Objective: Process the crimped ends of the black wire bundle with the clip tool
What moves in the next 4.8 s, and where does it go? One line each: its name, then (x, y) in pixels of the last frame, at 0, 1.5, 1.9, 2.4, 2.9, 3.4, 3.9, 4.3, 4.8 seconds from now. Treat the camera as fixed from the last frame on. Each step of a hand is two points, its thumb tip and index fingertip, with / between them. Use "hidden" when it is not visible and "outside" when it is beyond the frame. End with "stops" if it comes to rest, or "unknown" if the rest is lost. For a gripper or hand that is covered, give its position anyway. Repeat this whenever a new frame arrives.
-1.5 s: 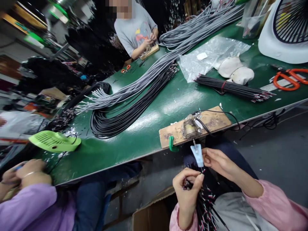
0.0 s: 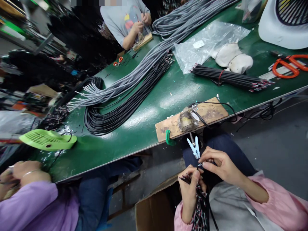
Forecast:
black wire bundle with red and white ends: (201, 204) (201, 191) (201, 192) (201, 203) (205, 205) (203, 202) (207, 205) (204, 203) (208, 202)
left hand: (198, 171)/(201, 176) (198, 164)/(198, 164) (198, 166)/(200, 166) (207, 173)/(200, 175) (210, 175)/(202, 179) (198, 173)/(201, 178) (203, 175)/(204, 181) (199, 171)/(202, 179) (204, 172)/(205, 177)
right hand: (202, 164)/(200, 165) (194, 140)/(191, 151) (201, 138)/(195, 150) (194, 174)/(196, 177) (196, 175)/(199, 179) (202, 166)/(202, 171) (202, 168)/(202, 171) (204, 170)/(202, 170) (202, 165)/(204, 170)

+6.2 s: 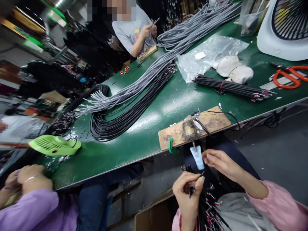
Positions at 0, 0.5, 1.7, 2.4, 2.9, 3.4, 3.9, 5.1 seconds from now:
black wire bundle with red and white ends: (207, 207) (210, 216) (208, 218) (204, 215) (206, 207) (204, 215) (205, 219) (203, 210)
left hand: (203, 178)/(203, 180) (208, 181)/(206, 181) (202, 182)/(205, 188) (201, 182)/(201, 182) (202, 175)/(202, 176) (205, 178)/(206, 188) (202, 182)/(204, 188) (200, 173)/(202, 176)
right hand: (206, 156)/(202, 160) (201, 181)/(200, 183) (208, 176)/(209, 182) (199, 151)/(190, 158) (200, 146)/(194, 159) (204, 174)/(206, 176) (205, 172)/(203, 176) (201, 145)/(192, 157)

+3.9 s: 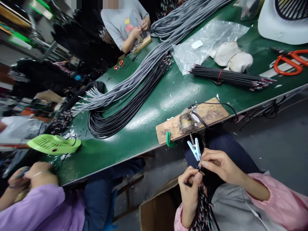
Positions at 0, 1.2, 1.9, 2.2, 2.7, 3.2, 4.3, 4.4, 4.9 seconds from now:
black wire bundle with red and white ends: (203, 207) (201, 198) (214, 206) (211, 208) (208, 210) (215, 210) (202, 205) stops
left hand: (200, 173)/(202, 179) (198, 165)/(200, 167) (209, 173)/(208, 174) (206, 175)/(206, 183) (206, 176)/(205, 179) (216, 180)/(213, 178) (202, 176)/(206, 178) (204, 177)/(206, 177) (197, 171)/(199, 173)
right hand: (203, 163)/(201, 167) (199, 138)/(190, 149) (201, 168)/(203, 171) (204, 166)/(205, 174) (205, 163)/(206, 170) (202, 173)/(203, 176) (206, 166)/(206, 172) (205, 163)/(205, 169) (195, 149)/(200, 159)

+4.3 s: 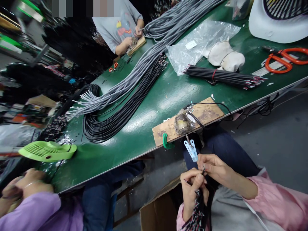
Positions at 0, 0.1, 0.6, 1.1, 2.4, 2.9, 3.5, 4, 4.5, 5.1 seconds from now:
black wire bundle with red and white ends: (200, 205) (200, 206) (200, 204) (205, 207) (198, 205) (199, 194) (199, 204) (198, 205) (199, 194) (199, 202)
left hand: (200, 176)/(204, 178) (201, 176)/(204, 176) (195, 172)/(197, 174) (199, 173)/(201, 176) (195, 175)/(196, 173) (194, 166)/(197, 170) (198, 172)/(201, 179) (194, 173)/(198, 180) (194, 164)/(197, 173) (195, 168)/(200, 179)
right hand: (203, 165)/(203, 171) (202, 163)/(202, 169) (191, 149)/(197, 159) (203, 162)/(203, 167) (189, 143)/(188, 152) (193, 138)/(187, 153) (201, 168)/(200, 173) (193, 141)/(184, 151) (192, 140)/(186, 152) (206, 150)/(204, 155)

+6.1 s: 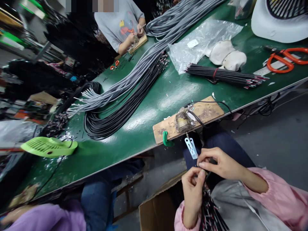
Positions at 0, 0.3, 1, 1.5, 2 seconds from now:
black wire bundle with red and white ends: (209, 207) (209, 203) (204, 199) (204, 203) (201, 198)
left hand: (204, 170)/(205, 177) (206, 167)/(207, 171) (204, 169)/(206, 175) (203, 174)/(205, 177) (198, 169)/(201, 172)
right hand: (200, 164)/(199, 166) (206, 174)/(200, 173) (209, 167)/(206, 170) (206, 172)/(203, 171) (201, 164)/(202, 168)

